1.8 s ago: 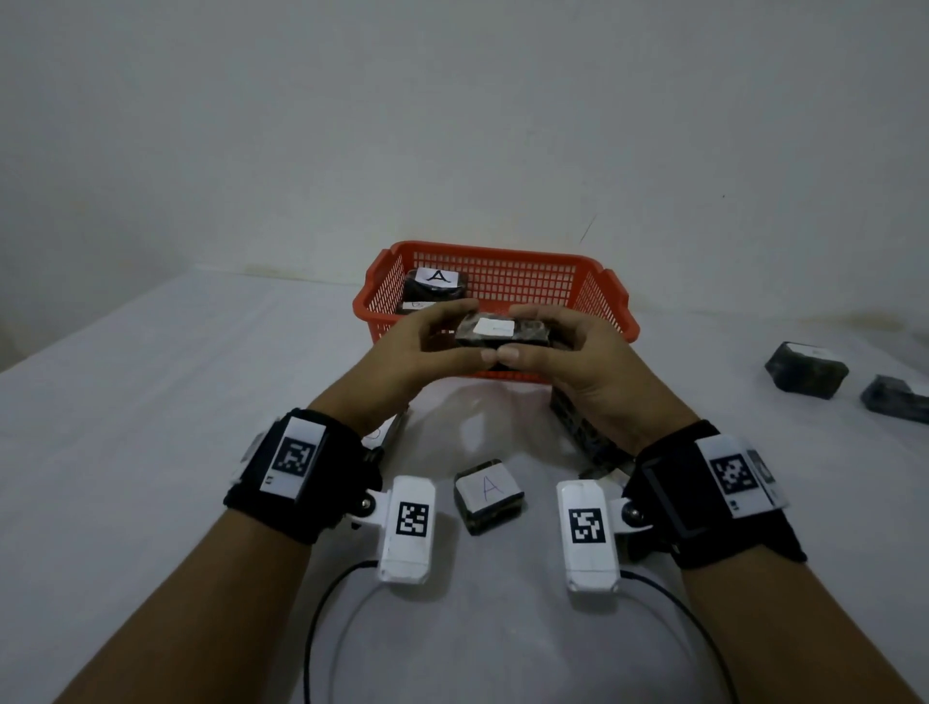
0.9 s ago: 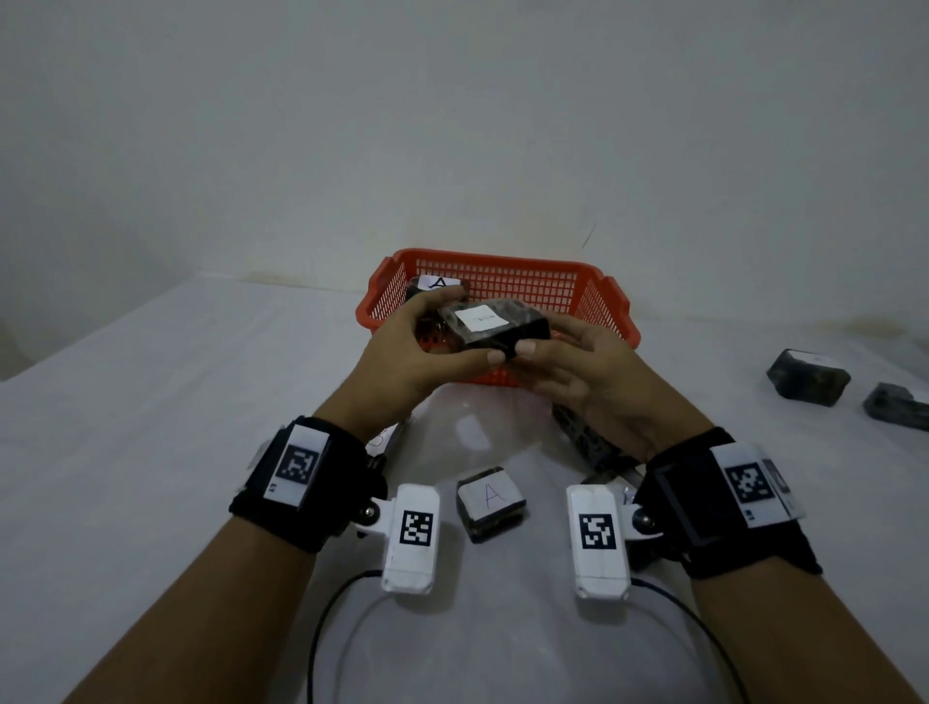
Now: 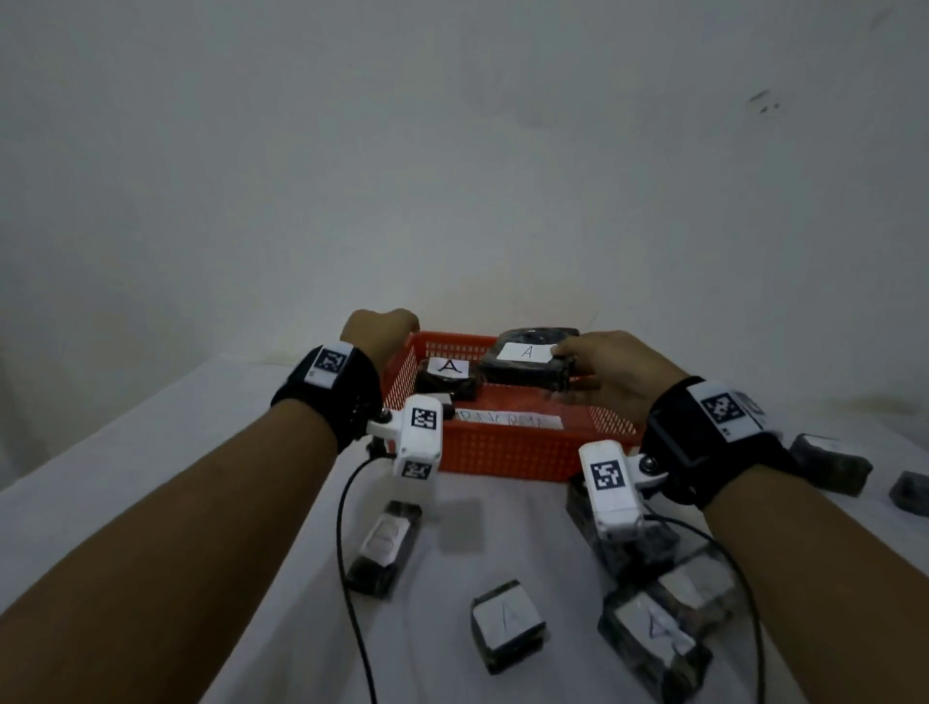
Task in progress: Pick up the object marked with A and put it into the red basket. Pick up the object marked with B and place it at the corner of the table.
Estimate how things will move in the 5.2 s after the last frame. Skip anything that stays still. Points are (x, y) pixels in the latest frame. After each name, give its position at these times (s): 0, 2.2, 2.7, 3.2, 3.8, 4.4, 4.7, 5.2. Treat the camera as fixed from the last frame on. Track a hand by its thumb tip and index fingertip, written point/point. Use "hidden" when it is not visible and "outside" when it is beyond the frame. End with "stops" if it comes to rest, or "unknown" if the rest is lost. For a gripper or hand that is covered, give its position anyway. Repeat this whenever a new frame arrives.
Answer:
medium dark wrapped block labelled A: (528, 359) (505, 385) stops
large dark wrapped block labelled B: (617, 528) (617, 528) (617, 528) (617, 528) (618, 511) (630, 488) (628, 442) (556, 426)
right hand: (551, 353)/(548, 358) (520, 374)/(535, 378) (524, 297)/(535, 288) (584, 408)/(597, 359) (612, 543)/(632, 520) (664, 496)/(669, 477) (680, 440)/(665, 436) (587, 420)/(575, 416)

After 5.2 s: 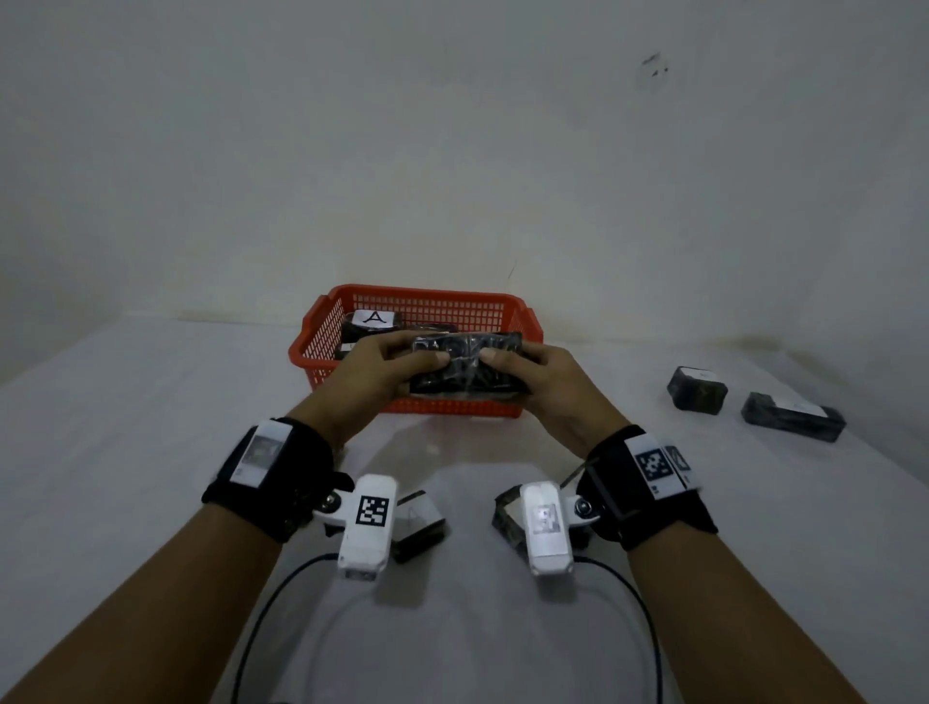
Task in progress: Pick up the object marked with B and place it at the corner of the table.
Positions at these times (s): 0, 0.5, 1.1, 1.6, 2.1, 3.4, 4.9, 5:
large dark wrapped block labelled B: (466, 364) (427, 373) (435, 388) (444, 394) (444, 388) (441, 394) (456, 376) (459, 382)
left hand: (444, 357)/(454, 347) (404, 374)/(416, 357) (413, 405)/(416, 361) (421, 390)/(430, 378) (425, 394)/(421, 355) (416, 403)/(417, 365) (431, 427)/(418, 366) (440, 430)/(427, 369)
right hand: (483, 352)/(477, 352) (449, 374)/(448, 362) (457, 380)/(444, 371) (460, 382)/(451, 379) (461, 389)/(461, 367) (460, 406)/(457, 372) (478, 372)/(452, 363) (469, 378)/(447, 367)

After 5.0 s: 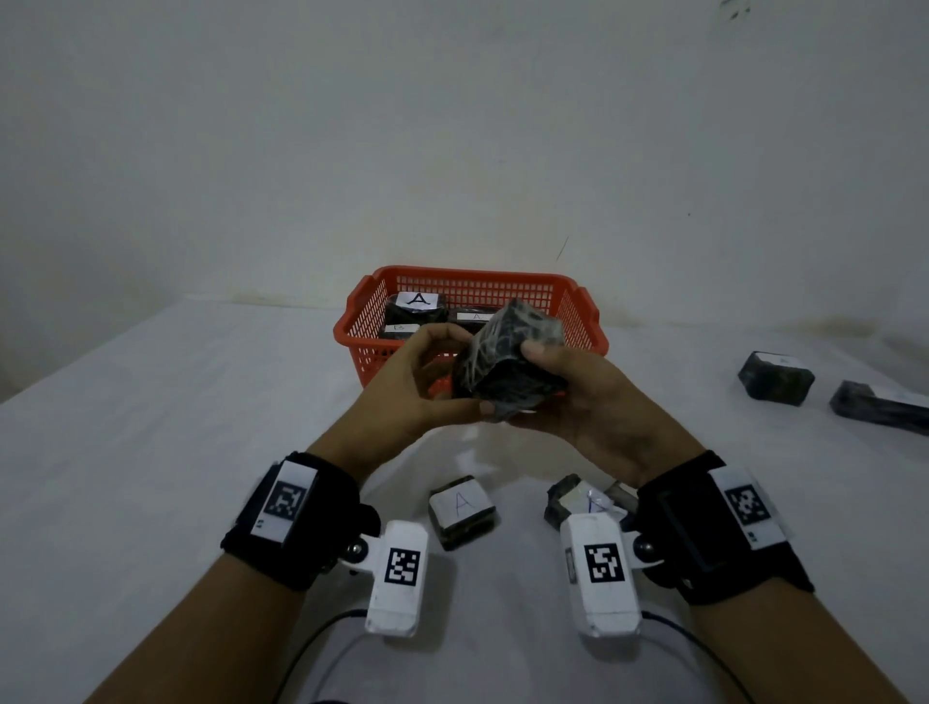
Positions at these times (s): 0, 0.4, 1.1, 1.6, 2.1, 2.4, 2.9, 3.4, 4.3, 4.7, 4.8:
large dark wrapped block labelled B: (509, 360) (500, 371) (489, 371) (500, 368) (492, 382) (505, 365) (503, 380) (478, 370) (560, 351) (777, 376) (814, 377)
left hand: (491, 409)/(475, 344) (493, 388)/(495, 353) (487, 380)/(488, 345) (498, 439)/(471, 308) (488, 400)/(471, 325) (504, 383)/(493, 328) (495, 376)/(508, 361) (457, 329)/(489, 357) (514, 327)/(531, 332) (728, 347)/(727, 362) (764, 348)/(764, 359)
right hand: (522, 351)/(497, 342) (505, 386)/(488, 352) (500, 374)/(484, 350) (513, 349)/(490, 359) (521, 335)/(497, 348) (521, 342)/(500, 354) (511, 357)/(490, 364) (511, 362)/(489, 363) (587, 350)/(568, 358) (824, 365)/(797, 372) (860, 364)/(834, 370)

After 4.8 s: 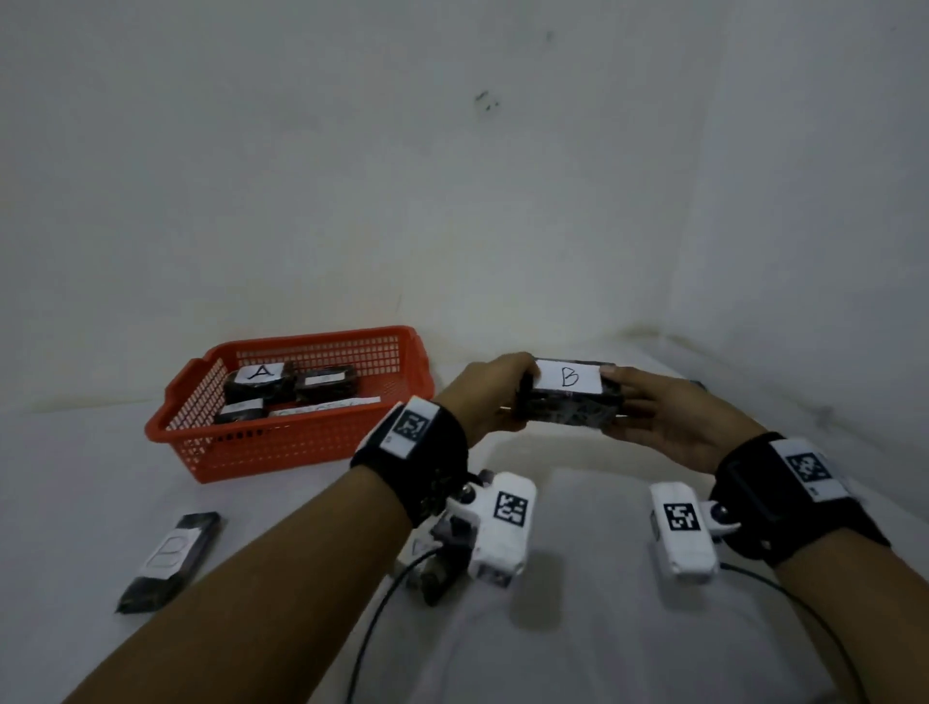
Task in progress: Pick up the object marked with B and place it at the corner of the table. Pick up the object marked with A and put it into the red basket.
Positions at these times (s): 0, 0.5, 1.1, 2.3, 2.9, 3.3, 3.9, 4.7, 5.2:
large dark wrapped block labelled B: (569, 392) (608, 418) stops
small square dark block labelled A: (291, 588) (291, 588) (291, 588) (291, 588) (290, 577) (272, 491) (268, 425) (284, 453) (276, 456)
left hand: (533, 375)/(538, 382) (586, 402)/(579, 413) (586, 400)/(575, 408) (344, 524)/(336, 472) (284, 617)/(281, 586) (263, 499)/(281, 480) (247, 425)/(257, 401) (265, 452)/(267, 415) (257, 457)/(258, 423)
right hand: (601, 375)/(590, 381) (630, 400)/(632, 409) (634, 402)/(642, 412) (343, 517)/(365, 433) (304, 598)/(293, 551) (277, 496)/(286, 472) (282, 419)/(285, 407) (297, 450)/(295, 424) (288, 458)/(293, 426)

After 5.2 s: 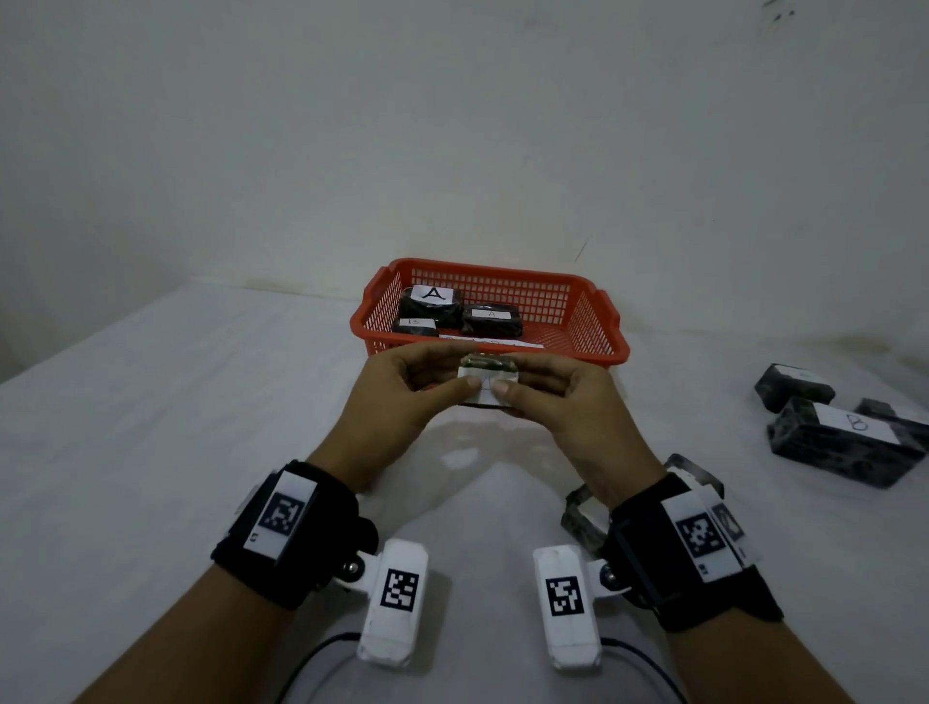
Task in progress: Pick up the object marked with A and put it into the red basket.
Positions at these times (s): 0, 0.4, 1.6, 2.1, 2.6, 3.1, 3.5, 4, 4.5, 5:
small square dark block labelled A: (488, 380) (487, 382) (495, 386) (494, 369) (490, 380) (495, 376) (494, 385) (492, 390) (481, 361) (475, 298)
left hand: (471, 376)/(473, 341) (470, 395)/(473, 351) (468, 380)/(479, 356) (466, 383)/(473, 347) (469, 373)/(476, 348) (485, 402)/(485, 336) (483, 393)/(485, 353) (473, 380)/(483, 364) (453, 351)/(477, 352) (380, 276)/(387, 276)
right hand: (499, 385)/(502, 354) (504, 376)/(494, 362) (509, 382)/(505, 363) (517, 364)/(497, 361) (503, 383)/(498, 361) (507, 378)/(506, 353) (506, 373)/(495, 365) (506, 384)/(501, 369) (494, 390)/(490, 350) (490, 304)/(488, 306)

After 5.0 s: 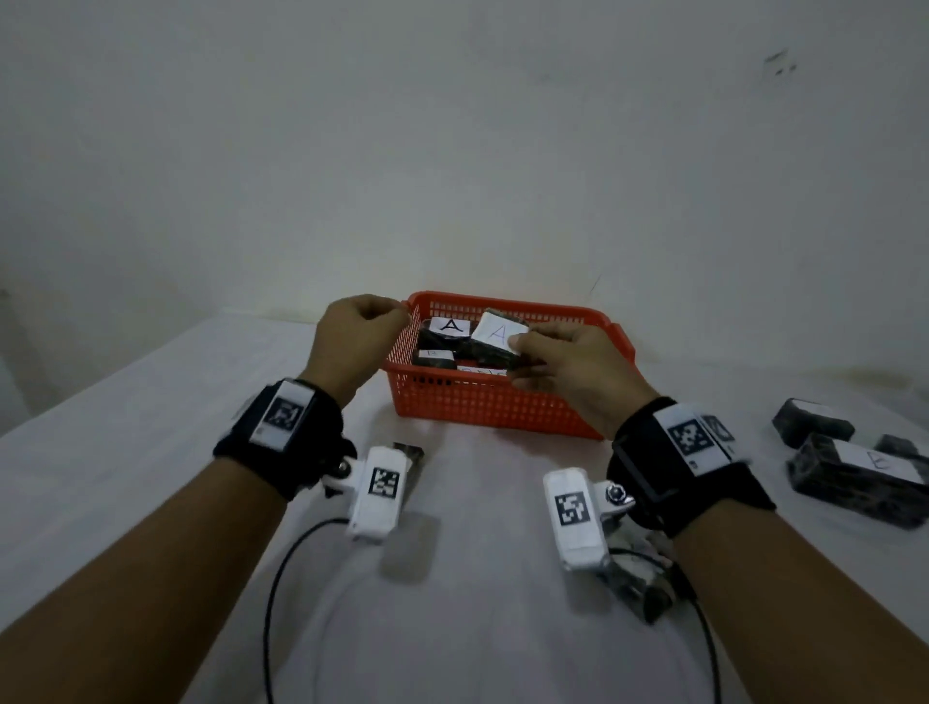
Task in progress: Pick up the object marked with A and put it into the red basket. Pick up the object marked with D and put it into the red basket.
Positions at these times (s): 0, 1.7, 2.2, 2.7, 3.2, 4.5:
small square dark block labelled A: (498, 338) hidden (421, 367) hidden hidden hidden
flat narrow dark block with red-lettered label: (405, 464) (405, 464) (405, 464) (405, 464) (401, 455) (551, 391)
left hand: (406, 314)/(412, 314) (405, 334)/(409, 346) (411, 318)/(400, 349) (402, 461)/(366, 466) (395, 468)/(387, 466) (538, 399)/(539, 367)
right hand: (511, 342)/(509, 344) (439, 367)/(447, 369) (455, 325)/(454, 326) (426, 472)/(402, 426) (412, 473)/(408, 440) (575, 392)/(564, 383)

